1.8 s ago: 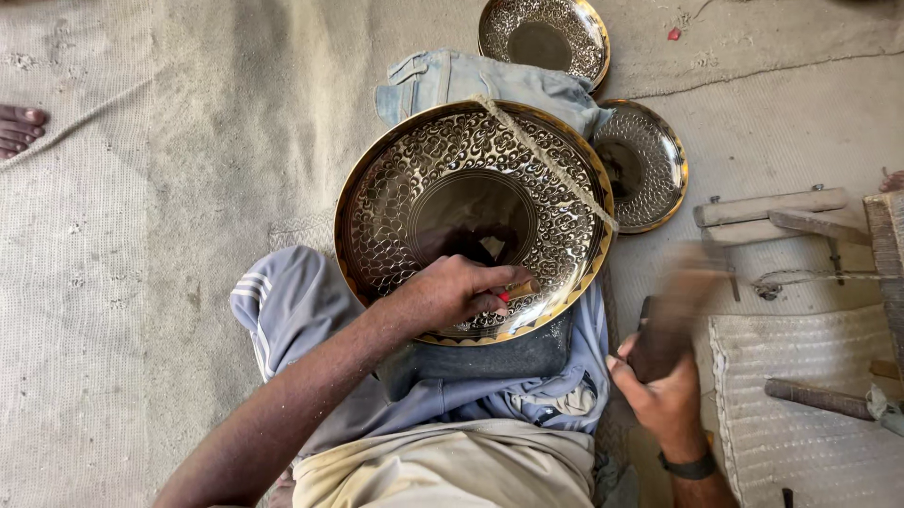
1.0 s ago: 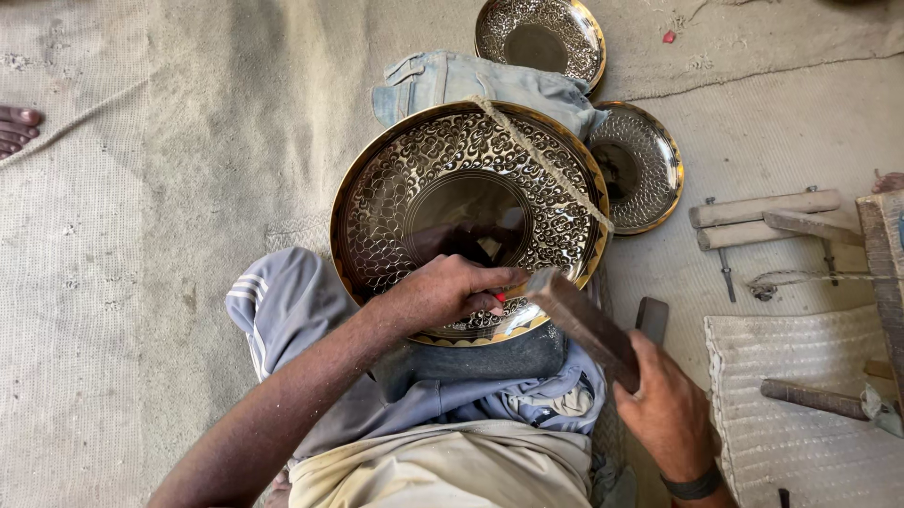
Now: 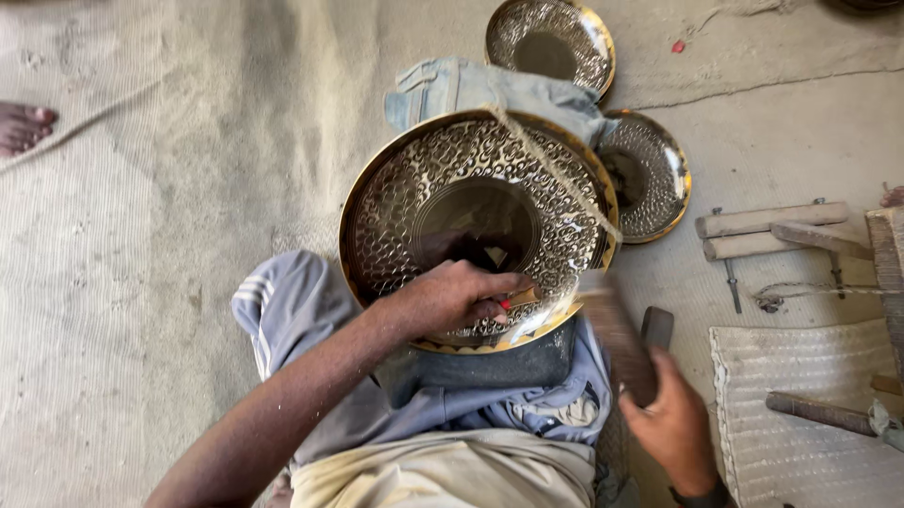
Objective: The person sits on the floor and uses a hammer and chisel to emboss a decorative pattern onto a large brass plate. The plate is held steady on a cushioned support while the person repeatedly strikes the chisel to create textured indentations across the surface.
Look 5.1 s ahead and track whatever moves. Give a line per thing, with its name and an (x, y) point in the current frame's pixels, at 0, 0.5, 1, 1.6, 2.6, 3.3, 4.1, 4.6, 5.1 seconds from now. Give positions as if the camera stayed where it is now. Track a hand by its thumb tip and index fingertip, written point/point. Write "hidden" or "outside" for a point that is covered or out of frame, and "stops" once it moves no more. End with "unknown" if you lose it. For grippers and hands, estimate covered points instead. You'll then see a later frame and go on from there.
wooden mallet stick: (619, 339) (609, 338) (594, 367) (594, 359) (587, 349) (627, 301) (647, 290) (590, 281) (658, 272)
small chisel with red band: (517, 298) (513, 309) (515, 316) (515, 315) (512, 314) (460, 250) (488, 272) (499, 278) (500, 276)
left hand: (502, 312)/(532, 280) (497, 327)/(531, 292) (497, 337)/(533, 307) (500, 335)/(535, 302) (497, 328)/(531, 301) (468, 275)/(479, 241) (493, 297)/(496, 257) (502, 302)/(510, 263) (500, 301)/(510, 259)
right hand: (622, 383)/(651, 344) (601, 389)/(624, 350) (594, 404)/(623, 370) (603, 397)/(630, 362) (603, 390)/(630, 350) (577, 352)/(608, 324) (600, 347)/(635, 321) (628, 329)/(636, 281) (629, 330)/(650, 292)

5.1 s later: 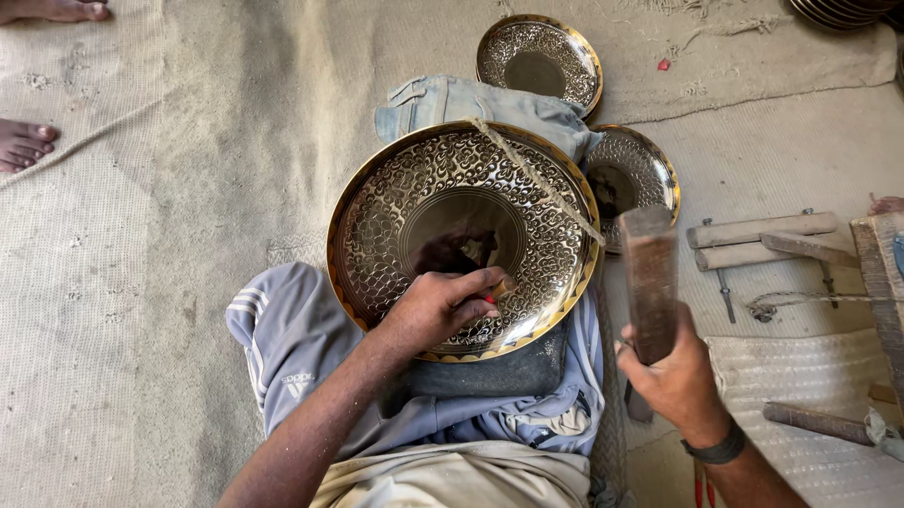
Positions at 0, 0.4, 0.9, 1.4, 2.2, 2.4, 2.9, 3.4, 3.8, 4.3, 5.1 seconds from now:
wooden mallet stick: (651, 286) (604, 306) (611, 312) (724, 287) (634, 290) (637, 293) (584, 311) (588, 311) (584, 318) (654, 292) (591, 319)
left hand: (496, 313)/(505, 272) (496, 316)/(507, 275) (495, 313)/(509, 273) (494, 310)/(498, 269) (495, 309)/(503, 271) (494, 311)/(502, 271) (492, 311)/(501, 271) (487, 315)/(497, 277) (487, 319)/(499, 278) (487, 317)/(499, 277) (481, 315)/(487, 275)
right hand: (623, 343)/(644, 306) (623, 364)/(643, 304) (620, 368)/(646, 312) (638, 337)/(660, 316) (621, 337)/(642, 290) (624, 336)/(645, 293) (628, 367)/(631, 313) (621, 357)/(622, 302) (617, 359)/(618, 309) (629, 344)/(653, 308) (617, 353)/(629, 296)

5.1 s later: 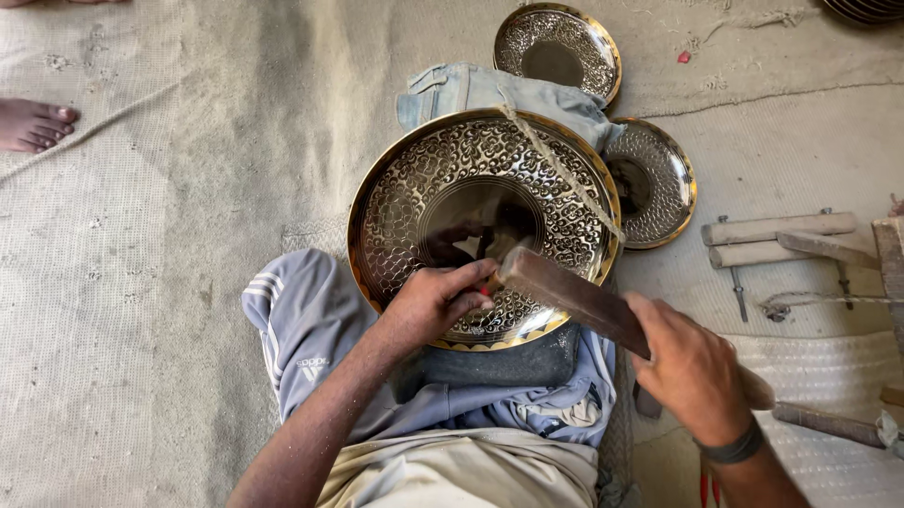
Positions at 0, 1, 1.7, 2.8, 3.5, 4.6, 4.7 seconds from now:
wooden mallet stick: (600, 310) (613, 278) (610, 296) (622, 258) (617, 264) (606, 307) (636, 272)
right hand: (626, 344)/(639, 287) (621, 338)/(638, 284) (625, 351)/(643, 294) (644, 323)/(654, 255) (635, 325)/(640, 265) (655, 346)/(649, 290) (639, 340)/(651, 290)

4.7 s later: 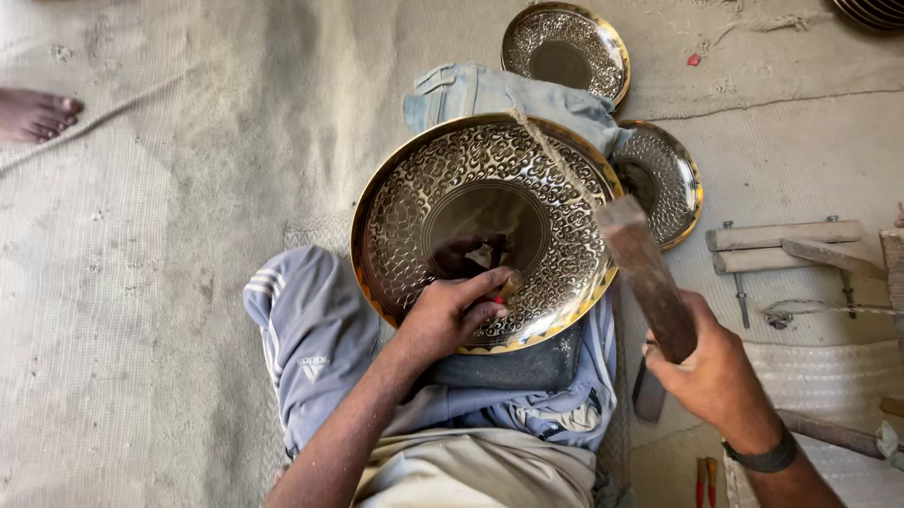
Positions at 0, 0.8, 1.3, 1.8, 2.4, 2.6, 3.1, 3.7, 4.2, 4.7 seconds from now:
wooden mallet stick: (647, 279) (596, 303) (603, 315) (603, 303) (589, 298) (628, 245) (724, 298) (622, 275) (669, 263) (696, 264)
small chisel with red band: (506, 289) (506, 297) (501, 292) (502, 291) (503, 279) (504, 274) (505, 263) (511, 263) stops
left hand: (504, 311)/(513, 268) (507, 319)/(515, 277) (500, 315)/(508, 274) (500, 317)/(506, 272) (481, 296)/(483, 265) (451, 281)/(443, 248) (506, 285)/(507, 247) (507, 284)/(510, 244) (510, 290)/(514, 249) (510, 290)/(517, 250)
right hand: (646, 348)/(662, 299) (639, 354)/(645, 300) (640, 370)/(646, 313) (643, 355)/(652, 299) (605, 350)/(631, 304) (592, 295)/(631, 263) (610, 337)/(660, 292) (660, 330)/(680, 270) (655, 326)/(685, 274) (649, 333)/(678, 291)

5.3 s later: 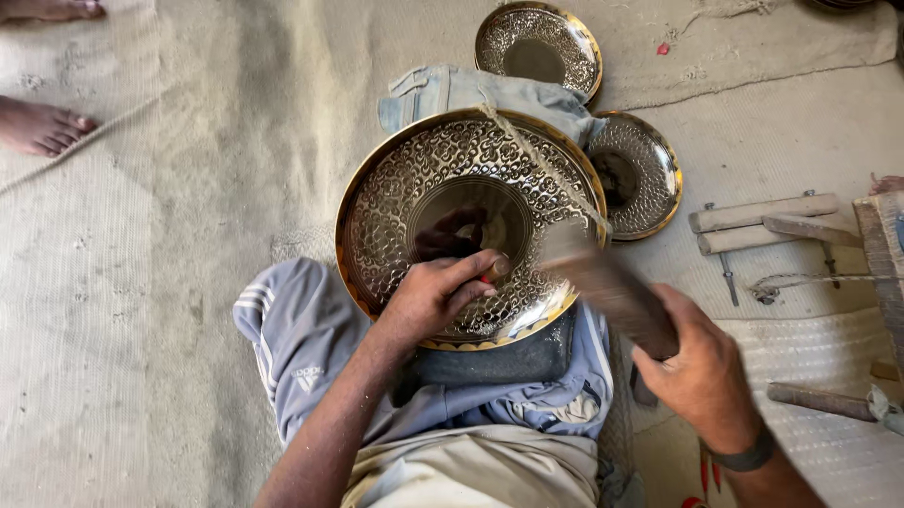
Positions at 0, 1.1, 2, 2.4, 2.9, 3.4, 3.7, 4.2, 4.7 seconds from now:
wooden mallet stick: (610, 289) (668, 279) (595, 300) (591, 306) (630, 307) (619, 313) (643, 318) (616, 335) (659, 322)
small chisel with red band: (496, 270) (521, 268) (517, 272) (515, 274) (518, 274) (508, 288) stops
left hand: (492, 291)/(494, 253) (517, 289)/(532, 248) (514, 296)/(533, 253) (512, 296)/(534, 254) (509, 296)/(537, 259) (499, 308)/(524, 270) (502, 312)/(529, 276) stops
right hand: (636, 341)/(658, 276) (644, 329)/(670, 287) (633, 358)/(643, 308) (625, 362)/(645, 313) (622, 362)/(653, 319) (615, 374)/(645, 326) (614, 363)/(633, 330) (616, 382)/(637, 336) (609, 375)/(629, 355)

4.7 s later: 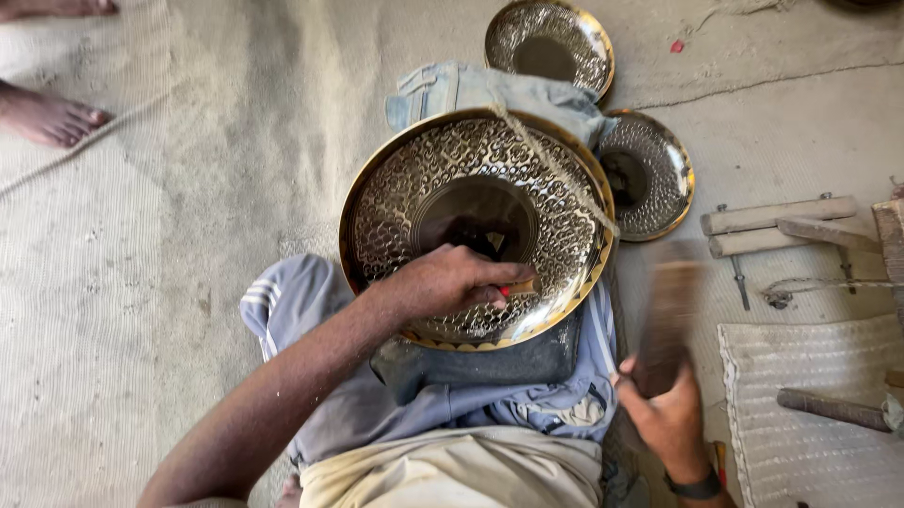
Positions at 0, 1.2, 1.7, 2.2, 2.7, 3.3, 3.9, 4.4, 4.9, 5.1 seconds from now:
wooden mallet stick: (668, 322) (636, 342) (704, 330) (691, 309) (600, 321) (611, 325) (596, 270) (585, 266) (614, 272) (606, 273)
small chisel with red band: (517, 288) (516, 295) (514, 283) (512, 282) (511, 286) (499, 273) (481, 270) stops
left hand: (506, 309)/(536, 273) (505, 311)/(533, 276) (504, 309)/(529, 271) (502, 305)/(529, 270) (503, 307)/(529, 269) (498, 292)/(515, 256) (482, 286)/(484, 245) (485, 291)/(486, 251) stops
right hand: (616, 373)/(636, 354) (613, 384)/(631, 350) (629, 369)/(661, 337) (624, 360)/(646, 332) (626, 378)/(648, 331) (620, 380)/(648, 331) (644, 322)/(639, 266) (638, 318)/(639, 260) (631, 331)/(650, 271) (631, 337)/(650, 270)

